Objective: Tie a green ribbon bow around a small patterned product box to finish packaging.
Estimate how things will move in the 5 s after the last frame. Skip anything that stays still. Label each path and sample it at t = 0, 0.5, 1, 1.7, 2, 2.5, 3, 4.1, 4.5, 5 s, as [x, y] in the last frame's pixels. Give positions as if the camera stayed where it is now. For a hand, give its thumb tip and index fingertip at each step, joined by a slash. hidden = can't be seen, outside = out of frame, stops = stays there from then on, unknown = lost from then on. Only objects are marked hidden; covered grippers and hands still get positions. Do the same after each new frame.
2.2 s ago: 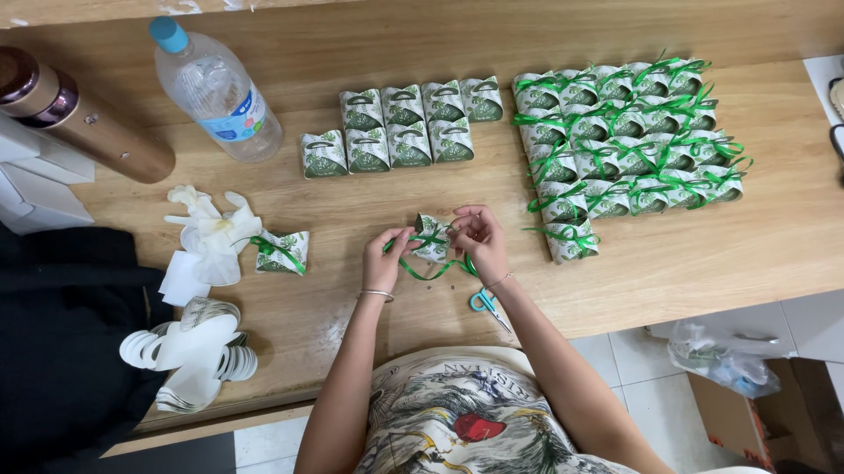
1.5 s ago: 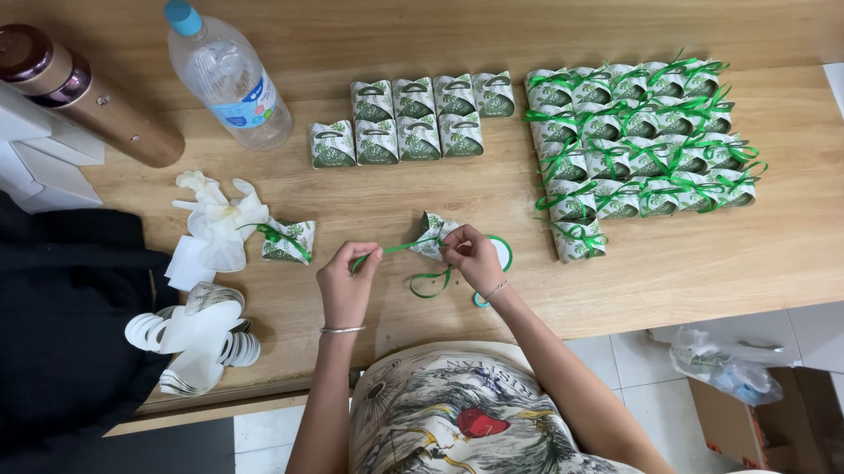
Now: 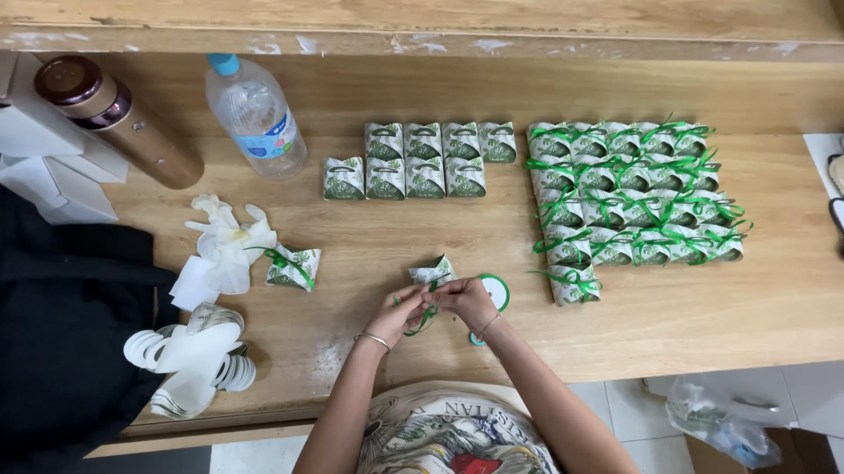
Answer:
small green-and-white patterned box: [433, 274] [435, 269] [430, 268] [427, 271] [421, 267] [416, 266] [406, 272] [410, 274] [413, 266] [423, 256]
length of green ribbon: [429, 300] [428, 300] [427, 305] [430, 295] [423, 290] [423, 293] [415, 297] [415, 299] [416, 289] [425, 282]
left hand: [423, 290]/[430, 289] [425, 273]/[431, 282] [427, 276]/[435, 285] [423, 278]/[424, 281] [415, 282]/[414, 281] [417, 284]/[413, 282] [412, 292]/[409, 291] [406, 296]/[407, 288] [411, 291]/[412, 279] [419, 283]/[424, 274]
right hand: [429, 297]/[428, 298] [432, 292]/[429, 296] [431, 296]/[428, 299] [449, 292]/[447, 292] [432, 275]/[428, 288] [422, 274]/[427, 288] [412, 278]/[421, 295] [418, 299]/[416, 295] [416, 294]/[419, 288] [425, 285]/[432, 284]

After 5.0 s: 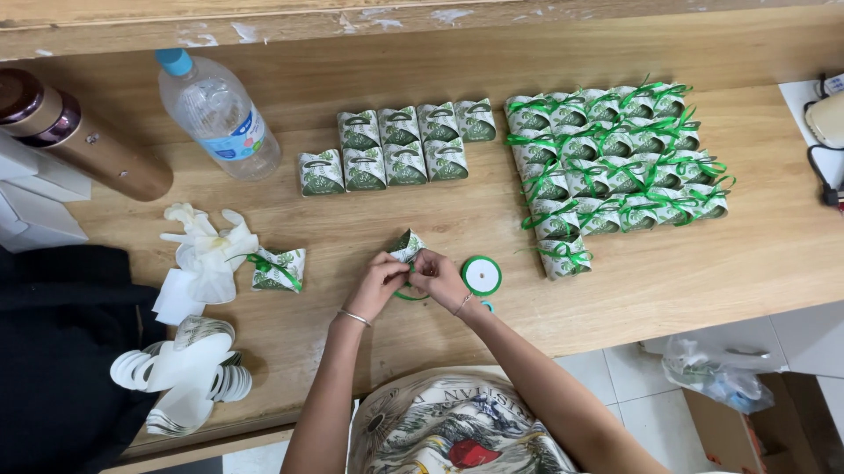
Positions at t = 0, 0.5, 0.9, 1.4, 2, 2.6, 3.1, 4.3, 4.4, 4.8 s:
length of green ribbon: [410, 274] [414, 272] [419, 268] [411, 263] [401, 263] [404, 262] [405, 253] [408, 255] [409, 253] [407, 247]
left hand: [404, 276]/[409, 266] [402, 274]/[414, 262] [415, 271]/[413, 263] [406, 273]/[400, 268] [373, 277]/[363, 277] [391, 282]/[391, 273] [391, 283]/[394, 271] [373, 294]/[368, 290] [375, 296]/[370, 289] [396, 252]/[391, 251]
right hand: [410, 278]/[417, 275] [418, 271]/[425, 269] [420, 265]/[427, 265] [417, 266]/[423, 262] [418, 263]/[417, 259] [402, 279]/[415, 258] [403, 249]/[417, 248] [449, 247]/[448, 247] [448, 247]/[449, 245] [414, 250]/[419, 247]

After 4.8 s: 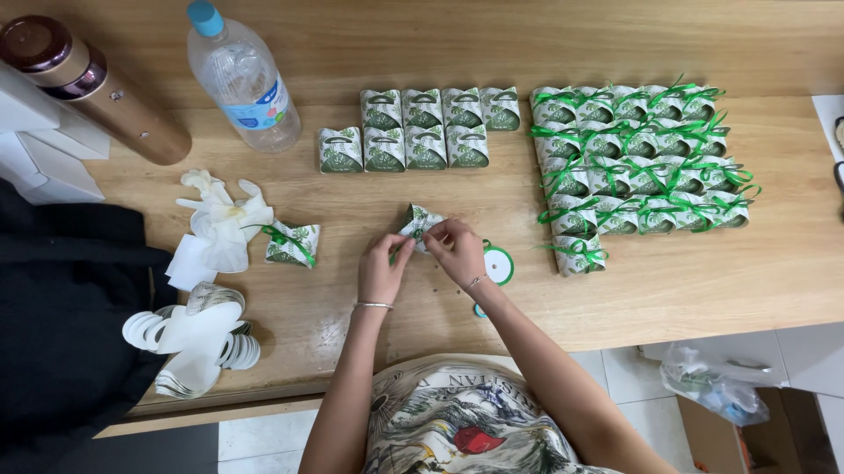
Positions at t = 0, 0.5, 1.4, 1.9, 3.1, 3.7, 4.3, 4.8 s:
left hand: [408, 238]/[403, 237] [413, 251]/[407, 252] [417, 254]/[411, 250] [420, 259]/[412, 259] [416, 258]/[411, 258] [401, 250]/[400, 255] [383, 238]/[384, 244] [348, 308]/[354, 308]
right hand: [426, 238]/[432, 236] [425, 238]/[433, 231] [421, 236]/[432, 226] [422, 237]/[432, 227] [435, 244]/[440, 237] [458, 230]/[462, 236] [460, 227]/[464, 232] [457, 267]/[459, 258]

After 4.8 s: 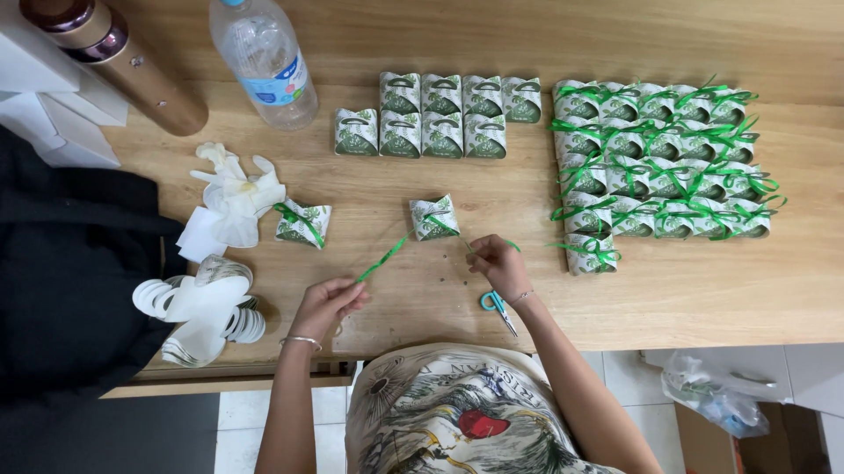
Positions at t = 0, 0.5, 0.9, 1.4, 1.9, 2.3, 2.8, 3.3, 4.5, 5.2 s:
left hand: [358, 288]/[364, 289] [349, 277]/[345, 268] [417, 214]/[413, 208] [419, 221]/[424, 222] [424, 223]/[418, 225] [422, 221]/[414, 226] [401, 215]/[417, 226] [396, 212]/[416, 221] [427, 213]/[420, 213] [415, 217]/[410, 228]
right hand: [471, 258]/[473, 249] [469, 261]/[473, 253] [431, 217]/[429, 217] [427, 216]/[429, 219] [439, 210]/[439, 219] [441, 211]/[445, 220] [450, 216]/[457, 208] [445, 231]/[457, 226] [446, 220]/[448, 220] [437, 226]/[445, 223]

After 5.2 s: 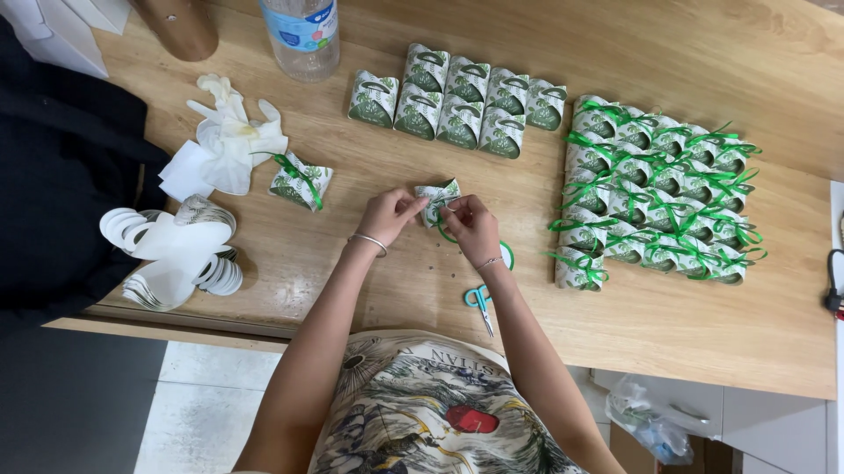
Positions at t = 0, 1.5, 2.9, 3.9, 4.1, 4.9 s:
length of green ribbon: [442, 211] [448, 208] [414, 200] [440, 200] [432, 200] [436, 189]
left hand: [424, 198]/[415, 209] [433, 262]/[427, 260] [373, 227]/[368, 214] [426, 197]/[416, 198] [405, 206]/[408, 219] [424, 195]/[426, 183]
right hand: [444, 212]/[451, 210] [461, 202]/[466, 201] [449, 205]/[462, 197] [458, 205]/[462, 207] [465, 224]/[466, 231] [452, 186]/[444, 178]

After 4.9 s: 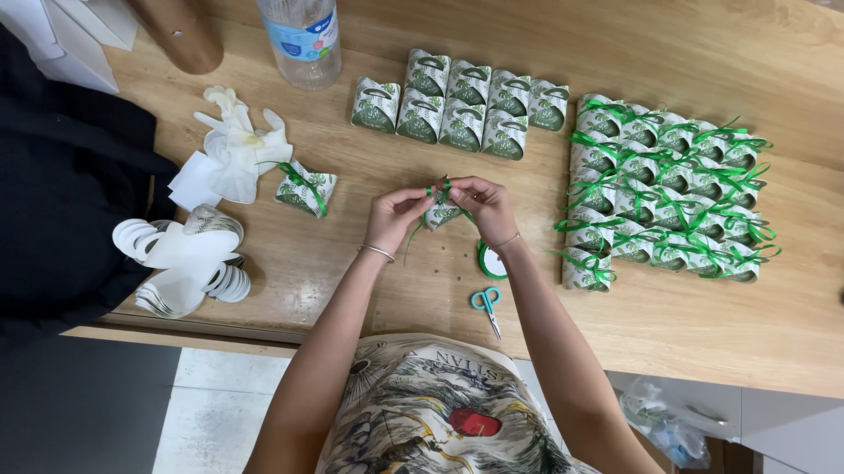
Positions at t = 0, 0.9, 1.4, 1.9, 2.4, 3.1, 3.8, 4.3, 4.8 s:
small green-and-white patterned box: [442, 207] [439, 207] [440, 206] [440, 208] [440, 211] [439, 214] [443, 219] [436, 221] [433, 223]
right hand: [455, 192]/[447, 185] [448, 194]/[446, 187] [450, 203]/[447, 200] [450, 193]/[441, 189] [449, 192]/[446, 184] [444, 195]/[446, 180] [444, 202]/[440, 186] [442, 210]/[434, 203] [441, 209]/[436, 202]

